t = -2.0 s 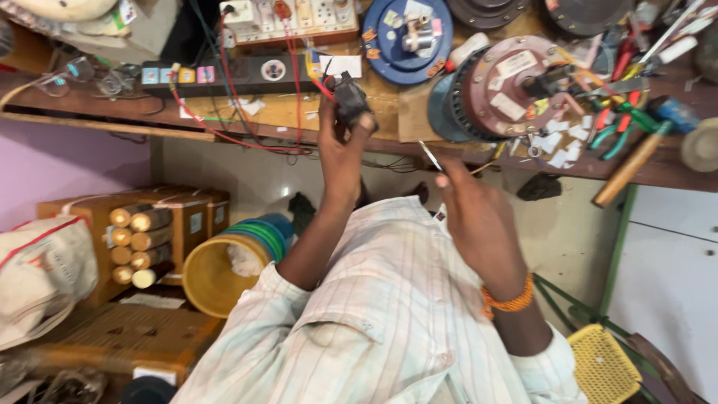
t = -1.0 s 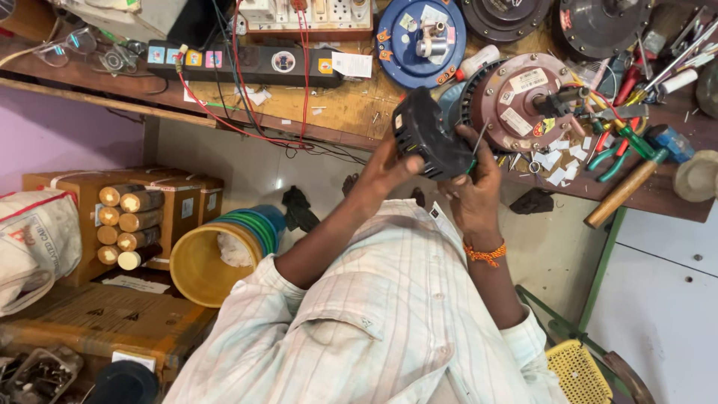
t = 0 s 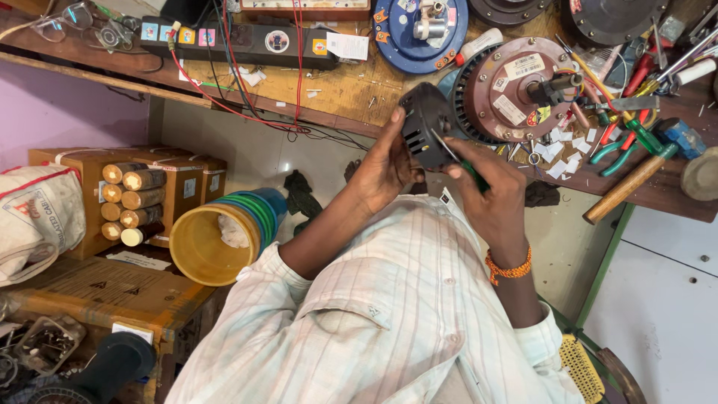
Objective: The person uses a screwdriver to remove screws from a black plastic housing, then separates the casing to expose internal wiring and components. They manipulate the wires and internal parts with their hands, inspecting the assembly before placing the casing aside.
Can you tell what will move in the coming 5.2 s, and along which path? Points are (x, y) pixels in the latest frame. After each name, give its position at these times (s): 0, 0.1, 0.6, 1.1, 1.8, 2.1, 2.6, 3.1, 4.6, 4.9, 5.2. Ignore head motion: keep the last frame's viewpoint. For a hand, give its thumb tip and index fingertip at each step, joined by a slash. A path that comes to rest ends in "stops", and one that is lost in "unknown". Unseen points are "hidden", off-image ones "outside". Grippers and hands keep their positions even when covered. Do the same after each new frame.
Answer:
black vented plastic housing: (420, 132) (421, 126) (417, 122) (421, 118) (419, 100) (431, 131) (420, 126) (439, 101) (438, 97) (423, 116) (439, 119)
black C-shaped cover plate: (434, 119) (436, 116) (430, 115) (439, 112) (445, 124) (448, 128) (435, 125) (456, 100) (451, 94) (441, 112) (457, 114)
green-handled screwdriver: (462, 166) (464, 161) (469, 183) (472, 183) (469, 174) (482, 181) (456, 176) (474, 177) (473, 162) (461, 170) (473, 178)
left hand: (394, 109)/(432, 122) (393, 118)/(427, 123) (400, 122)/(433, 125) (428, 133)/(443, 131) (441, 131)/(427, 118) (439, 145)/(431, 144) (424, 138)/(417, 144) (449, 123)/(440, 121) (439, 128)/(418, 105) (429, 147)/(391, 102) (450, 178)/(435, 107)
right hand: (448, 163)/(452, 140) (454, 156)/(455, 133) (455, 189)/(460, 163) (461, 192)/(469, 166) (459, 179)/(461, 156) (466, 189)/(458, 170) (449, 181)/(440, 169) (481, 193)/(473, 163) (478, 178)/(474, 148) (467, 184)/(453, 159) (488, 186)/(458, 164)

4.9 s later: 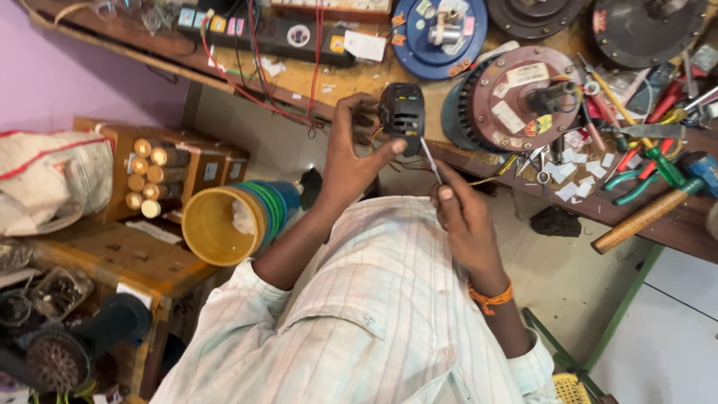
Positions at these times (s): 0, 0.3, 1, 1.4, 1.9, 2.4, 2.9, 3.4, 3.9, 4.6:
black vented plastic housing: (402, 114) (411, 116) (403, 120) (428, 139) (358, 100) (369, 142) (378, 121) (408, 107) (398, 113) (398, 113)
black C-shaped cover plate: (420, 112) (428, 113) (418, 117) (446, 139) (375, 93) (374, 135) (384, 116) (414, 104) (402, 107) (402, 107)
green-handled screwdriver: (436, 174) (444, 181) (456, 185) (460, 184) (509, 246) (536, 192) (514, 199) (544, 214) (538, 193) (531, 210)
left hand: (405, 146)/(374, 98) (422, 179)/(405, 103) (421, 163)/(407, 98) (425, 178)/(440, 124) (370, 154)/(359, 55) (312, 139)/(367, 83) (382, 90)/(397, 80) (425, 72)/(420, 54) (461, 177)/(478, 184) (475, 204)/(486, 194)
right hand: (440, 188)/(431, 162) (453, 190)/(431, 166) (466, 208)/(457, 178) (467, 203)/(463, 172) (527, 193)/(517, 200) (565, 181)/(579, 147) (513, 196)/(538, 189) (546, 208)/(576, 190) (540, 190)/(583, 172) (541, 221)/(543, 199)

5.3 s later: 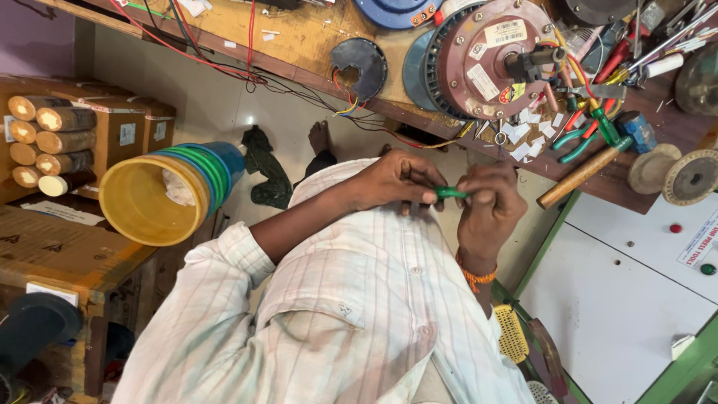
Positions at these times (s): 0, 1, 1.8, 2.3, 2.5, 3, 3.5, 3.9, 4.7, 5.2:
black vented plastic housing: (361, 70) (383, 110) (422, 150) (414, 142) (422, 136) (336, 110) (363, 129) (394, 129) (380, 145) (419, 156)
black C-shaped cover plate: (365, 63) (381, 105) (296, 55) (321, 44) (316, 32) stops
circuit board with colored wires: hidden hidden (421, 145) (416, 140) (424, 132) (318, 110) (335, 122) (369, 132) (354, 140) (385, 149)
green-handled screwdriver: (454, 193) (522, 113) stops
left hand: (436, 198)/(446, 192) (393, 146)/(377, 59) (299, 62)/(276, 27) (330, 75)/(307, 5) (342, 74)/(321, 33) (306, 118)/(359, 87) (329, 129)/(383, 115) (364, 126)/(395, 110) (322, 126)/(381, 108) (396, 200)/(390, 102)
right hand: (481, 191)/(465, 184) (453, 134)/(431, 121) (467, 116)/(406, 101) (462, 119)/(420, 95) (469, 120)/(448, 85) (322, 149)/(367, 87) (338, 173)/(398, 100) (378, 165)/(444, 103) (385, 181)/(376, 169) (394, 214)/(479, 118)

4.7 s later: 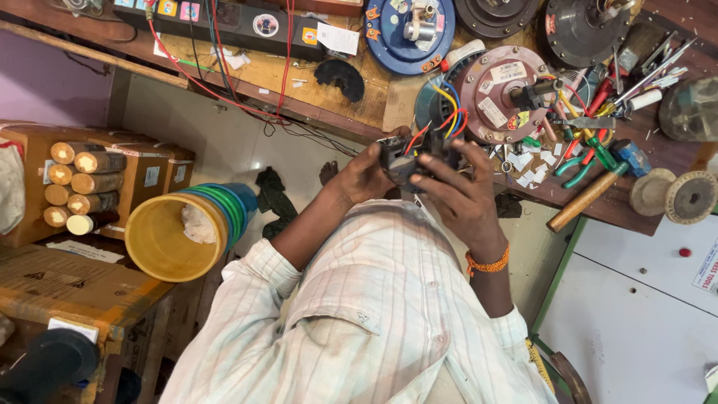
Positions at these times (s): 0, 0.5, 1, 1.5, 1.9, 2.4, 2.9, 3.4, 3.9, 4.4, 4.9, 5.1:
black vented plastic housing: (421, 157) (458, 161) (521, 197) (526, 198) (526, 186) (591, 197) (615, 155) (605, 115) stops
circuit board with colored wires: (395, 155) (427, 160) (421, 172) (423, 173) (429, 174) (417, 152) (432, 142) (495, 154) (515, 153) (529, 156) stops
left hand: (370, 141)/(417, 128) (441, 204)/(428, 120) (385, 134)/(456, 139) (387, 123)/(458, 154) (397, 133)/(441, 145) (388, 117)/(442, 125) (400, 111)/(451, 114) (467, 149)/(479, 121) (491, 161)/(493, 140) (500, 161)/(511, 146) (486, 149)/(504, 154) (473, 145)/(497, 151)
right hand: (422, 193)/(418, 179) (445, 212)/(509, 130) (582, 231)/(561, 155) (584, 206)/(530, 167) (585, 204)/(556, 161) (638, 224)/(617, 179) (629, 120)/(638, 122) (615, 119)/(621, 108) (554, 163)/(532, 146) (546, 168)/(537, 146) (566, 167)/(549, 143) (566, 167)/(551, 138)

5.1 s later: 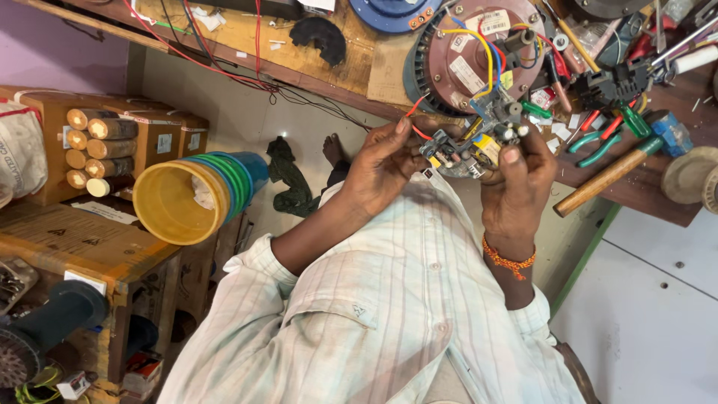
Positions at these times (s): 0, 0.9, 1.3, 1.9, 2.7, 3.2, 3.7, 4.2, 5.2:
circuit board with colored wires: (476, 141) (455, 134) (452, 128) (450, 128) (449, 138) (440, 138) (445, 138) (436, 131) (422, 124)
left hand: (402, 122)/(436, 129) (391, 121)/(409, 114) (406, 144)/(424, 97) (419, 140)/(429, 97) (397, 134)/(428, 120) (423, 150)/(432, 116) (411, 153)/(429, 127) (407, 143)/(417, 124) (390, 142)/(397, 115)
right hand: (514, 151)/(514, 114) (483, 147)/(494, 110) (467, 151)/(493, 108) (469, 147)/(487, 112) (489, 135)/(472, 115) (447, 163)/(471, 127) (472, 156)/(472, 118) (490, 128)/(471, 110) (507, 125)/(491, 115)

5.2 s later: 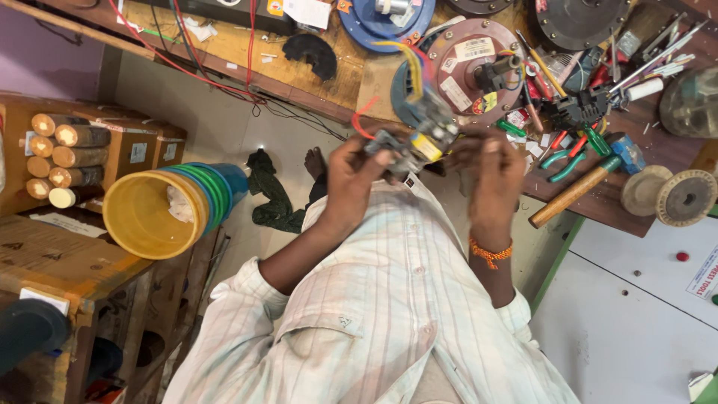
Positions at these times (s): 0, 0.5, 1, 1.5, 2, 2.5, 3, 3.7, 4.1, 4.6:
circuit board with colored wires: (417, 139) (400, 133) (403, 129) (392, 113) (379, 102) (406, 124) (456, 162) (435, 147) (433, 138) (443, 159)
left hand: (388, 155)/(393, 130) (366, 150)/(373, 120) (387, 136)/(389, 117) (376, 119)/(377, 101) (366, 100)/(368, 85) (394, 144)/(387, 117) (435, 179)/(437, 144) (403, 122)/(418, 110) (394, 115)/(400, 93) (374, 114)/(383, 107)
right hand: (494, 142)/(477, 132) (527, 111)/(556, 87) (528, 104)/(546, 92) (563, 91)/(564, 91) (551, 84)/(538, 88) (666, 117)/(651, 115) (488, 167)/(491, 122) (445, 150)/(467, 112) (440, 149)/(466, 108) (452, 161)/(477, 119)

